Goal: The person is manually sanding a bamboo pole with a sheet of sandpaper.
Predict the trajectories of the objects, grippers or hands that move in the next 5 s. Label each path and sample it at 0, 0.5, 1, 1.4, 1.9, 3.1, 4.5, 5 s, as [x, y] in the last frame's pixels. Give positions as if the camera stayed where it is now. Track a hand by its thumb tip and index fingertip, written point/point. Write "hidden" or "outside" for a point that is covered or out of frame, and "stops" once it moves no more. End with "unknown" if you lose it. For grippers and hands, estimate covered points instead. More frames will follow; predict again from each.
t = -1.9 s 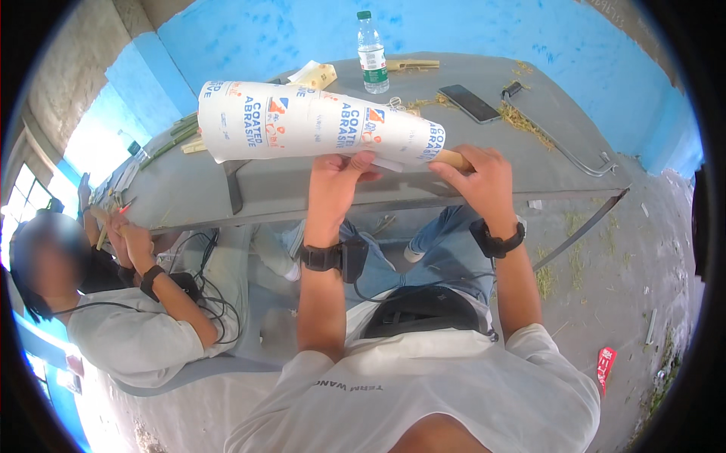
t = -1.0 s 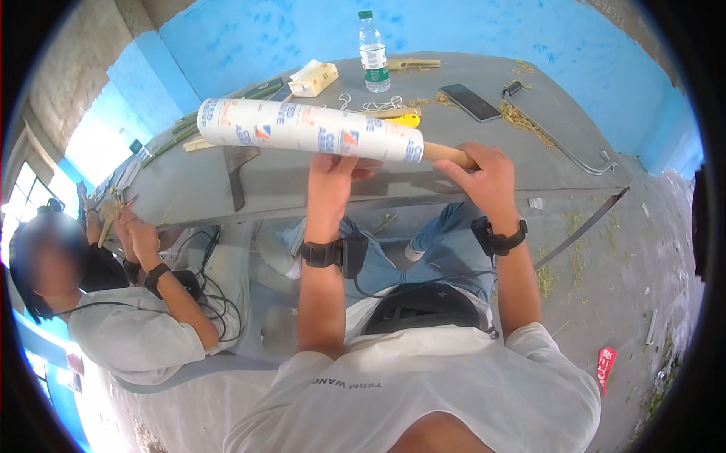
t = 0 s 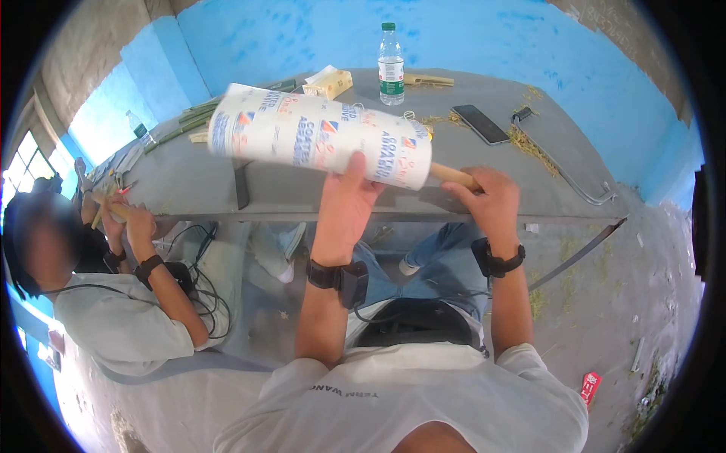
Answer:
white printed sandpaper sheet: [318, 136] [325, 129] [338, 129] [272, 134] [277, 151] [278, 142] [288, 123] [255, 130]
tan bamboo pole: [445, 173] [441, 177] [450, 178] [384, 171] [383, 176] [379, 177] [391, 164] [362, 164]
left hand: [355, 156]/[362, 134] [363, 137]/[359, 122] [381, 136]/[376, 121] [295, 141]/[295, 122] [295, 168]/[304, 148] [285, 162]/[289, 140] [307, 143]/[310, 122] [242, 146]/[263, 114]
right hand: [444, 188]/[464, 178] [441, 193]/[462, 180] [440, 189]/[461, 180] [437, 194]/[460, 185] [438, 195]/[457, 185] [439, 192]/[452, 187] [445, 185]/[456, 178] [447, 190]/[450, 173]

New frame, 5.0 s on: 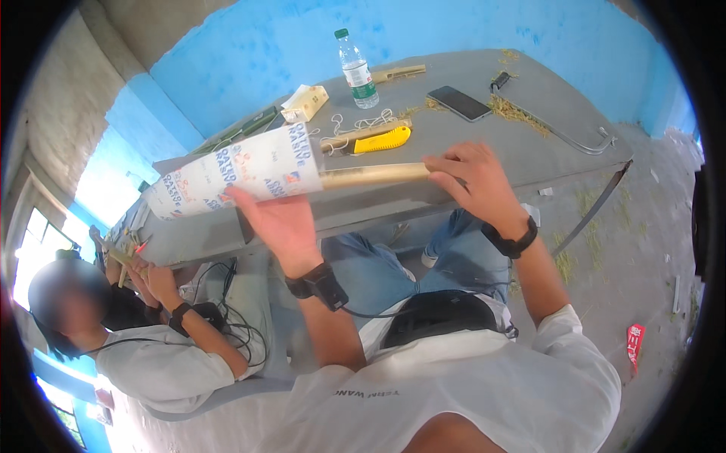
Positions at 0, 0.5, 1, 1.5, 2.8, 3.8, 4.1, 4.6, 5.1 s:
white printed sandpaper sheet: [236, 172] [257, 169] [268, 169] [237, 191] [256, 204] [293, 210] [303, 220] [321, 239] [352, 245]
tan bamboo pole: [343, 177] [370, 193] [373, 217] [331, 222] [351, 239] [394, 249] [361, 235] [390, 251] [381, 254]
left hand: [227, 191]/[241, 155] [255, 182]/[267, 153] [262, 180]/[276, 154] [231, 190]/[246, 167] [233, 220]/[258, 183] [229, 218]/[248, 185] [220, 216]/[253, 171] [229, 221]/[242, 212] [246, 217]/[255, 213]
right hand: [431, 181]/[432, 164] [408, 215]/[403, 185] [400, 226]/[415, 244] [400, 257]/[426, 240] [396, 277]/[424, 261] [408, 276]/[428, 258] [439, 273]/[465, 259] [437, 279]/[451, 261] [444, 280]/[460, 256]

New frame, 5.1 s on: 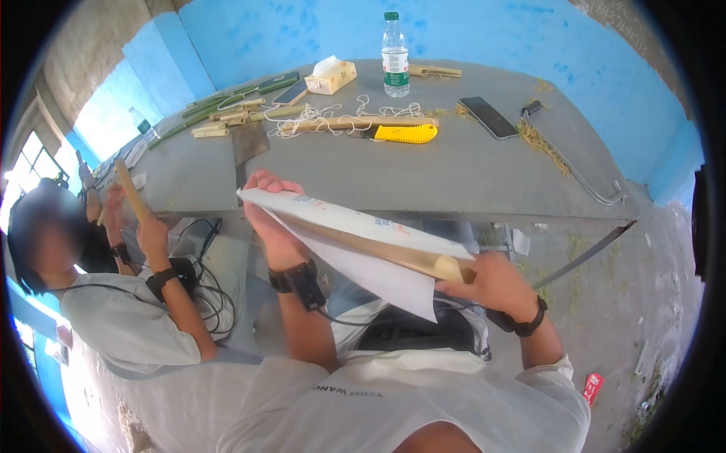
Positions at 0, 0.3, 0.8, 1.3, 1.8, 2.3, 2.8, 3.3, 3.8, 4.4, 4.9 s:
white printed sandpaper sheet: [352, 232] [334, 226] [308, 191] [290, 184] [291, 214] [299, 219] [305, 191] [317, 220] [330, 217] [294, 210] [289, 215]
tan bamboo pole: [380, 248] [405, 264] [417, 265] [391, 248] [402, 258] [405, 255] [416, 257] [431, 278] [431, 255] [403, 262] [411, 265]
left hand: [247, 178]/[258, 176] [224, 198]/[259, 181] [250, 180]/[297, 170] [238, 167]/[276, 164] [208, 184]/[241, 174] [208, 186]/[237, 180] [243, 179]/[278, 170] [219, 187]/[255, 178] [243, 187]/[275, 175] [228, 179]/[257, 168] [209, 196]/[237, 183]
right hand: [439, 290]/[457, 269] [428, 291]/[445, 267] [386, 277]/[412, 263] [401, 281]/[430, 266] [418, 287]/[443, 273] [437, 290]/[459, 276] [410, 278]/[427, 262] [409, 289]/[419, 268] [421, 284]/[429, 262] [408, 285]/[424, 267] [405, 284]/[423, 262]

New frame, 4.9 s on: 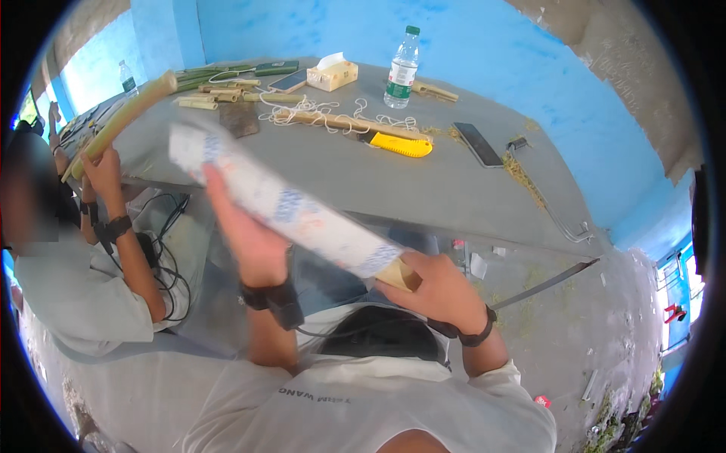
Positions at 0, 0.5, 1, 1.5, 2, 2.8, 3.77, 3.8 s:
white printed sandpaper sheet: [281, 204] [251, 198] [323, 188] [283, 183] [310, 192] [259, 199] [220, 185] [222, 185]
tan bamboo pole: [394, 273] [366, 253] [381, 253] [395, 253] [410, 266] [358, 253] [365, 225] [367, 225]
left hand: [199, 167]/[231, 159] [197, 168]/[231, 159] [237, 157]/[264, 138] [223, 161]/[247, 138] [219, 158]/[250, 143] [207, 167]/[223, 150] [156, 197]/[175, 161] [157, 196]/[176, 162]
right hand: [387, 291]/[404, 272] [397, 288]/[415, 273] [404, 281]/[420, 263] [401, 284]/[419, 268] [400, 289]/[416, 271] [398, 292]/[414, 274] [444, 303]/[438, 302] [448, 304]/[439, 305]

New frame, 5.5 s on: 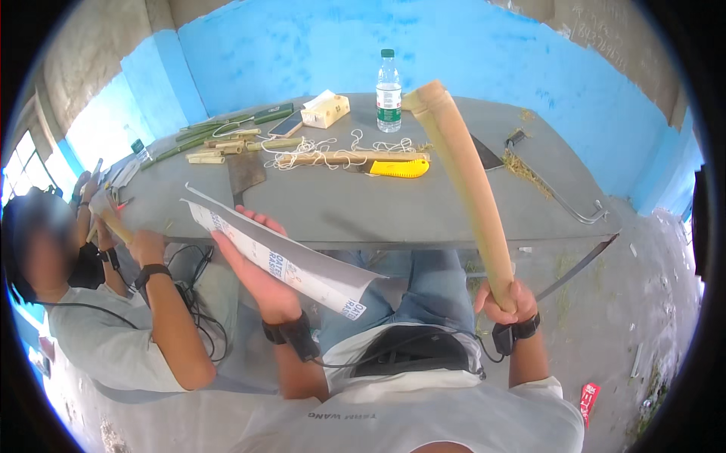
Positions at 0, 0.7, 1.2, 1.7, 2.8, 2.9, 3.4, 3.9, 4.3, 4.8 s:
white printed sandpaper sheet: [284, 258] [295, 239] [343, 230] [299, 256] [281, 258] [298, 255] [309, 241] [315, 235] [313, 231] [288, 233]
tan bamboo pole: [472, 187] [371, 287] [378, 254] [413, 305] [403, 304] [415, 310] [400, 312] [398, 309] [404, 302] [412, 293]
left hand: [216, 235]/[242, 211] [223, 230]/[250, 195] [275, 236]/[308, 199] [223, 231]/[259, 211] [256, 237]/[268, 209] [264, 235]/[280, 209] [256, 225]/[290, 196] [260, 226]/[299, 199] [263, 215]/[299, 190] [277, 209]/[290, 187]
right hand: [520, 284]/[476, 280] [469, 326]/[449, 329] [431, 314]/[429, 304] [415, 325]/[420, 314] [405, 320]/[416, 308] [404, 318]/[414, 303] [384, 321]/[397, 298] [382, 318]/[394, 299] [395, 315]/[405, 294] [403, 317]/[408, 292]

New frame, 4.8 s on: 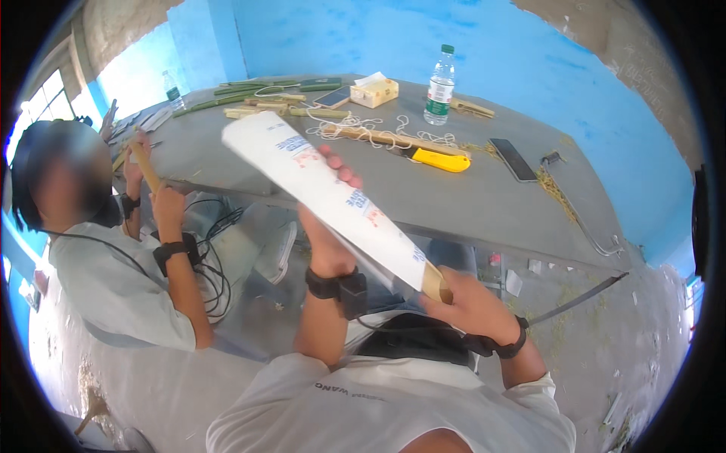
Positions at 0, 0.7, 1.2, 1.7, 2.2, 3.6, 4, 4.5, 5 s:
white printed sandpaper sheet: [329, 197] [358, 197] [351, 191] [318, 198] [290, 199] [271, 208] [257, 211] [280, 215] [244, 221]
tan bamboo pole: [433, 282] hidden hidden [402, 274] [379, 270] [367, 266] [359, 265] [369, 273] [350, 270]
left hand: [323, 172]/[339, 152] [309, 172]/[353, 160] [323, 172]/[342, 154] [311, 181]/[320, 153] [284, 191]/[297, 157] [271, 195]/[283, 180] [262, 195]/[275, 182] [265, 194]/[282, 179] [239, 198]/[254, 182]
right hand: [422, 304]/[429, 281] [417, 294]/[425, 277] [404, 285]/[422, 271] [388, 283]/[406, 271] [381, 288]/[399, 277] [371, 289]/[388, 274] [369, 291]/[385, 275] [364, 289]/[382, 275] [363, 300]/[373, 285]

